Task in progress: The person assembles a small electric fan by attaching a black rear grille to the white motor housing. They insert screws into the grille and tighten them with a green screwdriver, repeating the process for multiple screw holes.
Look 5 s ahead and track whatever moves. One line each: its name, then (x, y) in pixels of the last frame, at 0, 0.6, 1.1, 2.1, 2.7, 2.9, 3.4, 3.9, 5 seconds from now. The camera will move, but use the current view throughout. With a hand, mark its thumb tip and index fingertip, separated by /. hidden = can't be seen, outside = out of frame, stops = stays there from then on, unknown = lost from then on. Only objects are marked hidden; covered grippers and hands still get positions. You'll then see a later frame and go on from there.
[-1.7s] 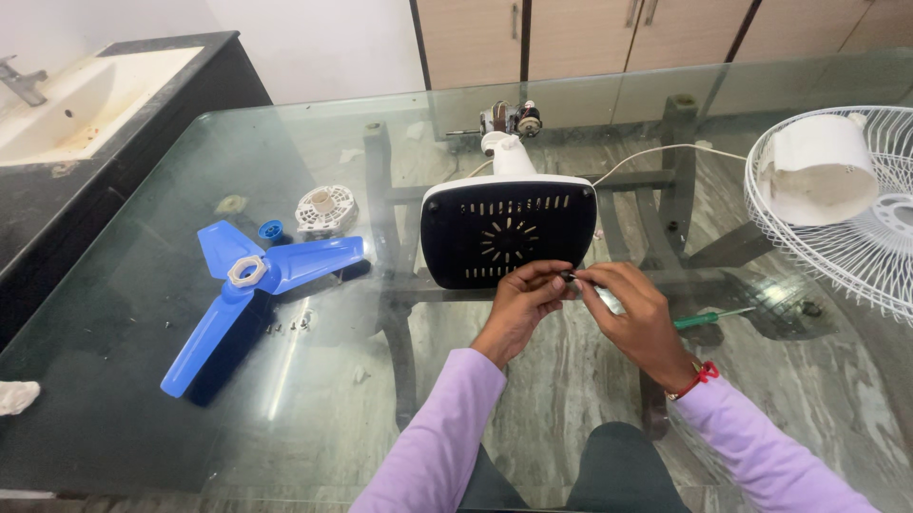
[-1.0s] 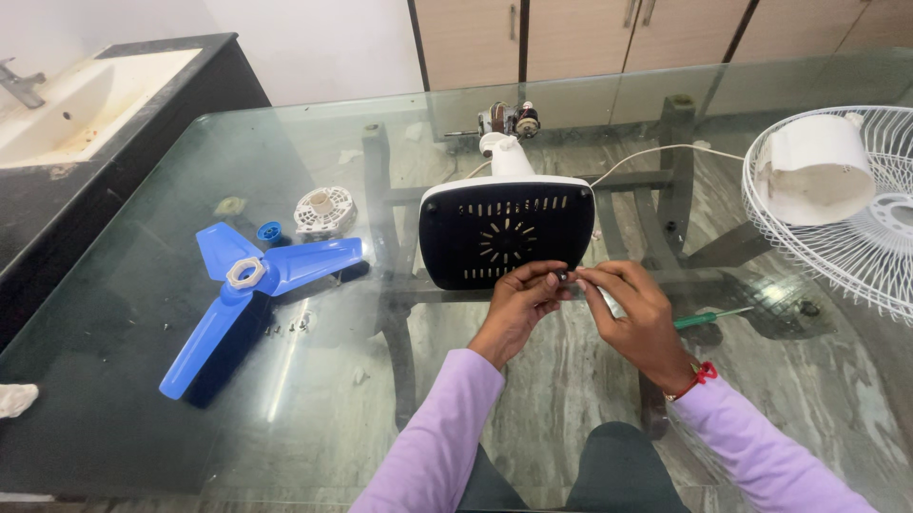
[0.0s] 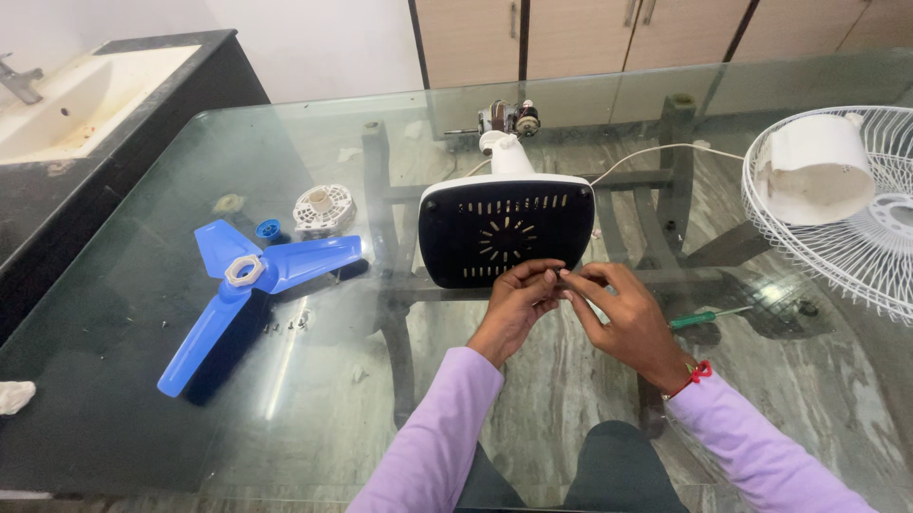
white fan body with black vented base: (506, 228) (506, 228) (506, 228) (506, 228) (500, 225) (517, 223) (538, 212) (518, 175) (531, 170)
small black rubber foot with screw: (559, 274) (568, 279) (570, 278) (595, 271) (619, 256) (611, 258) (530, 275) (463, 272) (470, 261)
left hand: (552, 271)/(562, 264) (563, 277)/(571, 267) (562, 275)/(567, 277) (508, 253)/(506, 244) (451, 250)/(428, 234) (461, 252)/(435, 231) (467, 244)/(453, 222) (438, 229)/(438, 210) (447, 236)/(448, 215)
right hand: (572, 298)/(563, 272) (572, 292)/(568, 270) (573, 291)/(573, 270) (596, 283)/(602, 266) (619, 263)/(626, 250) (613, 267)/(618, 254) (533, 287)/(534, 268) (470, 285)/(469, 266) (477, 271)/(478, 259)

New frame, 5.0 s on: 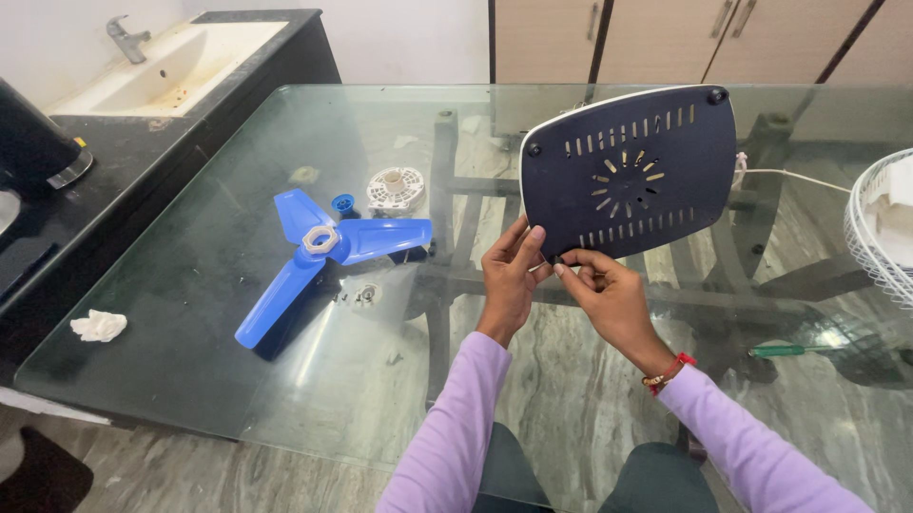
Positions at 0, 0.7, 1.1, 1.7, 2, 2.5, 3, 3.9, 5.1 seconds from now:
green screwdriver: (796, 349) (796, 349) (796, 349) (796, 349) (796, 349) (796, 349) (783, 326) (616, 287) (622, 272)
right hand: (561, 272)/(561, 260) (559, 263)/(572, 265) (556, 261)/(568, 263) (580, 261)/(591, 256) (656, 258)/(665, 255) (816, 339)/(812, 308) (775, 342)/(785, 322) (614, 297)/(607, 276) (624, 287)/(631, 272)

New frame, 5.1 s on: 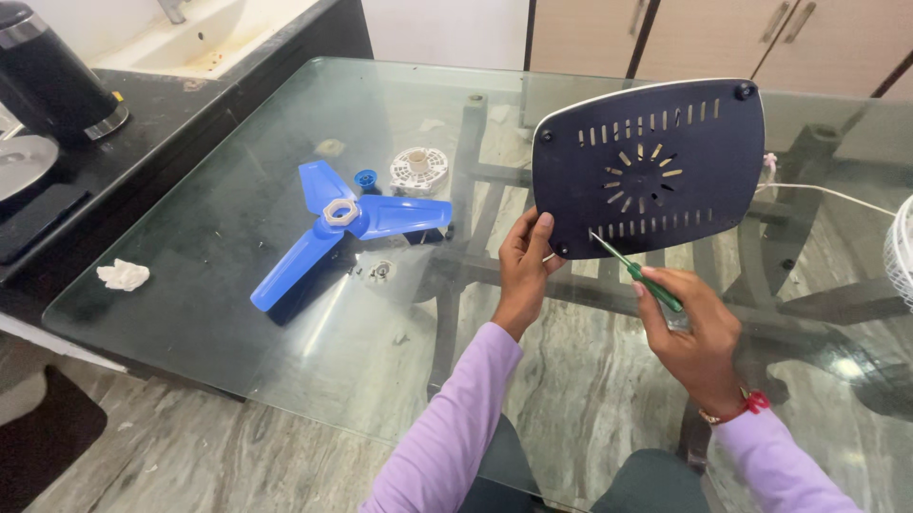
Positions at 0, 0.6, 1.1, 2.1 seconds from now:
green screwdriver: (638, 272) (606, 286) (609, 286) (596, 278)
right hand: (637, 286)/(646, 271) (602, 300)/(608, 280) (602, 301)/(611, 280) (580, 281)/(622, 316)

